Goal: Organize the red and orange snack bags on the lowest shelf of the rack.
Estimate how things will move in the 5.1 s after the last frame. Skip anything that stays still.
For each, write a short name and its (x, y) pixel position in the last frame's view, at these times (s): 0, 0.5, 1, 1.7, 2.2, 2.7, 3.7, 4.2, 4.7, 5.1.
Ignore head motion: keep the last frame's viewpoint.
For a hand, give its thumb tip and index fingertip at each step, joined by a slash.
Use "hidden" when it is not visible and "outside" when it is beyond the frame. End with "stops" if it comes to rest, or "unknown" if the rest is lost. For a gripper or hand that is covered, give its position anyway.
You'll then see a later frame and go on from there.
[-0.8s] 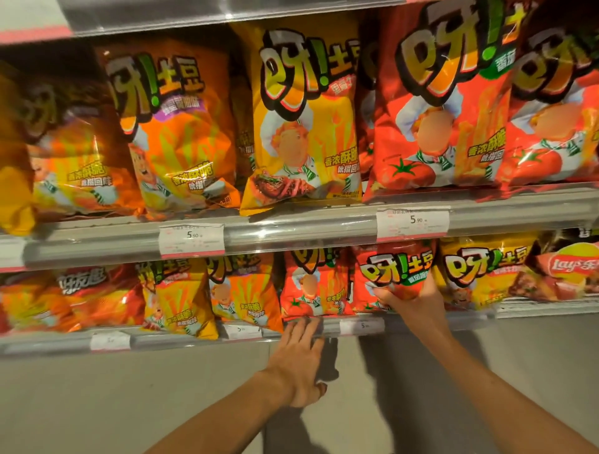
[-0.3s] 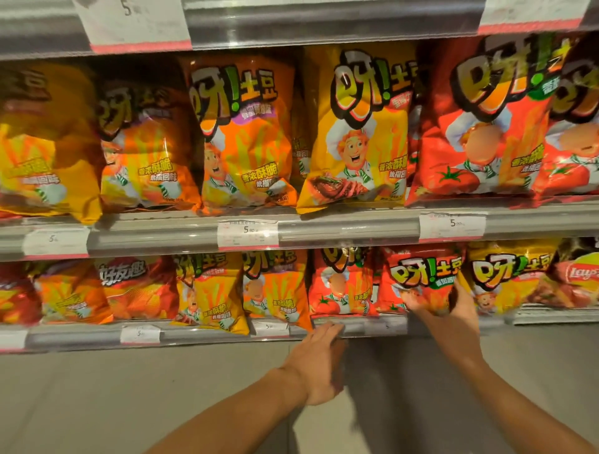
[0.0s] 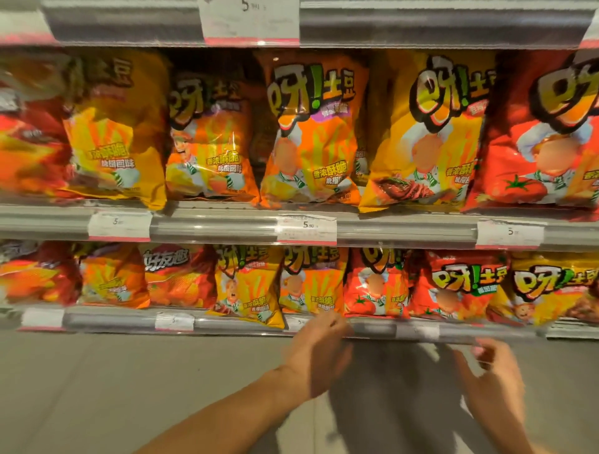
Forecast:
yellow potato-stick bag: (248, 285) (248, 285) (250, 285) (247, 284) (247, 281) (248, 274) (244, 284) (286, 276) (309, 275) (305, 279)
orange potato-stick bag: (313, 280) (313, 280) (314, 280) (312, 279) (311, 281) (311, 281) (315, 280) (381, 316) (335, 347) (261, 334)
left hand: (346, 344)/(347, 333) (249, 302)/(219, 290) (255, 308)/(230, 290) (248, 311)/(229, 294) (259, 303)/(220, 278) (282, 281)/(248, 264) (250, 293)/(220, 277) (294, 286)/(277, 271) (309, 297)/(286, 284) (229, 295)/(236, 299)
right hand: (451, 356)/(470, 349) (316, 297)/(326, 281) (303, 290)/(329, 278) (310, 301)/(332, 281) (329, 283)/(342, 274) (366, 286)/(386, 280) (306, 281)/(333, 276) (363, 335)/(381, 309) (322, 378)/(359, 339) (255, 361)/(289, 323)

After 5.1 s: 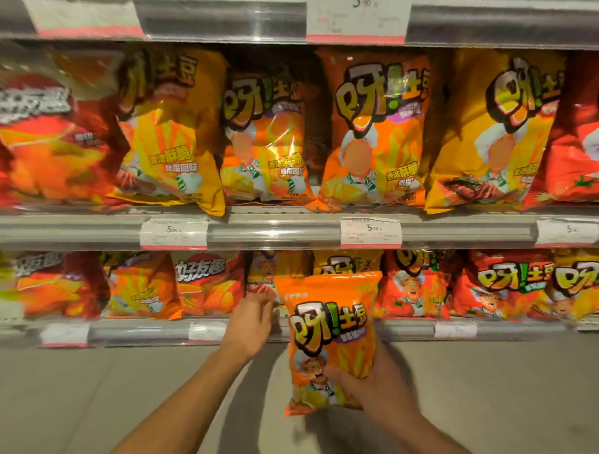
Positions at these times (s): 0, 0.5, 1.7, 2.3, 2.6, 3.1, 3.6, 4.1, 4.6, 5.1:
orange potato-stick bag: (330, 341) (274, 282) (233, 280) stops
second orange potato-stick bag: (141, 286) (141, 286) (141, 286) (141, 286) (138, 285) (127, 283) (106, 281) (185, 279) (182, 272) (179, 285)
red and white ridged chip bag: (209, 284) (209, 284) (209, 284) (209, 284) (207, 281) (197, 280) (175, 312) (256, 339) (215, 332) (122, 287)
left hand: (271, 301)/(277, 305) (216, 355)/(218, 317) (185, 356)/(198, 327) (108, 306)/(90, 289) (136, 293)/(116, 276) (130, 285)/(110, 271) (121, 288)/(106, 276) (202, 294)/(178, 274) (191, 313)/(179, 288) (87, 360)/(75, 315)
right hand: (320, 369)/(342, 328) (261, 285)/(294, 273) (258, 305)/(297, 293) (175, 304)/(209, 286) (165, 289)/(226, 280) (170, 287)/(209, 280) (148, 333)/(187, 307) (223, 365)/(247, 331) (175, 363)/(206, 327) (86, 299)/(135, 284)

